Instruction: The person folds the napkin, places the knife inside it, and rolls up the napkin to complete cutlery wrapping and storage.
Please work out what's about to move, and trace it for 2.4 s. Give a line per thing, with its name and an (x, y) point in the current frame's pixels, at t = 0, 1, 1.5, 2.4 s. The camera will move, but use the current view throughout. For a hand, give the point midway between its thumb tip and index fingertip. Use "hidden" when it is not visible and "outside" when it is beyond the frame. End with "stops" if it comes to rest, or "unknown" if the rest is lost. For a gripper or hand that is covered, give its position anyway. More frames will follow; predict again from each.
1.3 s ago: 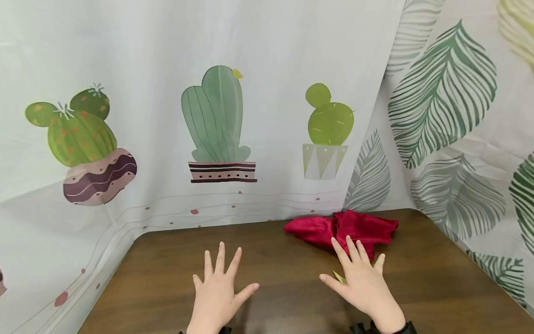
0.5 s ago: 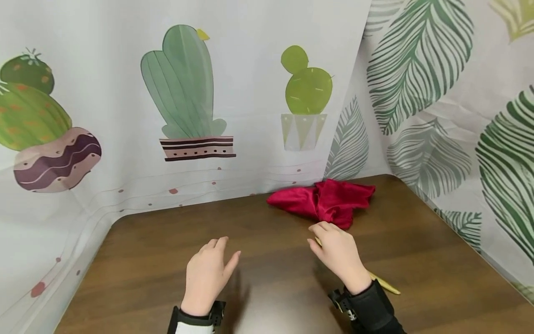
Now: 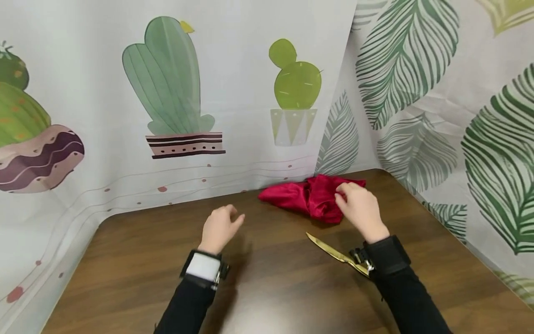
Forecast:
red satin napkin: (314, 197) (312, 200) (286, 194) (246, 175)
left hand: (237, 215) (257, 191) (205, 173) (88, 166)
right hand: (333, 194) (341, 195) (342, 162) (364, 115)

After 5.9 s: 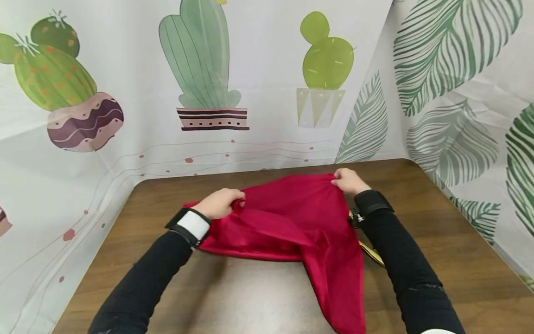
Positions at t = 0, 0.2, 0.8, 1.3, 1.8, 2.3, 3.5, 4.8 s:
red satin napkin: (296, 223) (300, 232) (286, 240) (280, 248) (284, 244) (277, 242) (274, 241) (271, 242)
left hand: (233, 206) (208, 206) (180, 267) (201, 257) (251, 209) (232, 212) (215, 282) (194, 304)
right hand: (327, 181) (350, 175) (360, 177) (342, 191) (323, 265) (327, 268) (339, 283) (308, 298)

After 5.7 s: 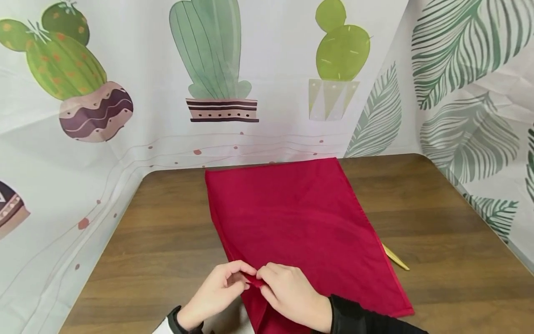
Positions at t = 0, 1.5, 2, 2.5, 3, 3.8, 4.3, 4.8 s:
red satin napkin: (296, 234) (305, 247) (308, 236) (300, 233) (297, 239) (299, 236) (295, 233) (300, 233)
left hand: (247, 277) (180, 258) (168, 265) (166, 265) (167, 265) (171, 262) (213, 232) (245, 207)
right hand: (257, 281) (372, 265) (329, 163) (301, 170) (295, 179) (298, 177) (333, 196) (396, 237)

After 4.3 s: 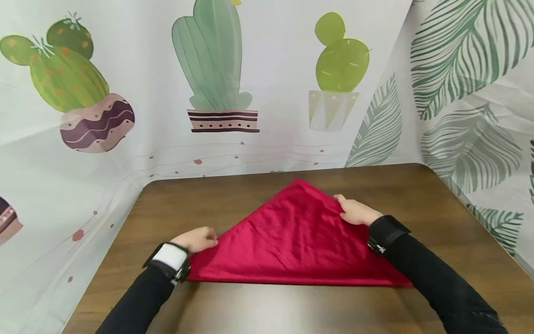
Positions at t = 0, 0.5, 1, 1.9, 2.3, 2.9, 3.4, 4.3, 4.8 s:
red satin napkin: (296, 243) (301, 242) (287, 238) stops
left hand: (214, 243) (246, 216) (231, 215) (229, 215) (239, 220) (275, 275) (209, 278) (159, 284) unknown
right hand: (334, 205) (398, 248) (383, 241) (391, 244) (383, 243) (304, 275) (355, 264) (396, 256) (395, 271)

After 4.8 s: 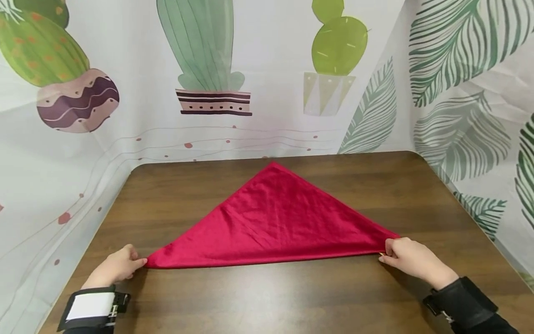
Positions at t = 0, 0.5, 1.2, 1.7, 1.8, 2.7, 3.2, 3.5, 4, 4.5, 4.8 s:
gold table knife: (382, 255) (399, 254) (411, 238) (399, 217) (389, 211) (274, 247) (273, 253) stops
right hand: (382, 257) (404, 261) (422, 255) (413, 235) (405, 228) (297, 247) (296, 253) (296, 253) (296, 255) (290, 241) (281, 229)

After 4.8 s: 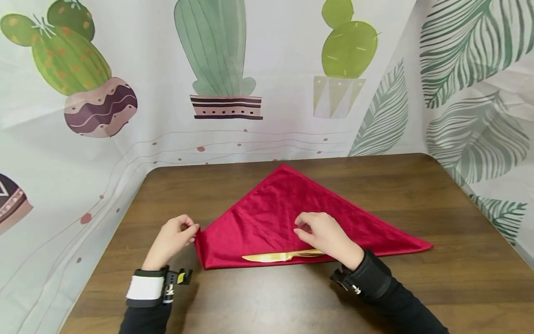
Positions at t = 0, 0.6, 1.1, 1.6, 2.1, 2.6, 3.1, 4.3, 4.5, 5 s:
red satin napkin: (288, 219) (305, 212) (307, 212) (308, 210) (302, 217) stops
left hand: (193, 229) (254, 218) (268, 224) (271, 225) (254, 228) (257, 236) (260, 244) stops
right hand: (292, 230) (267, 229) (267, 231) (276, 225) (303, 229) (315, 246) (319, 253) (289, 262) stops

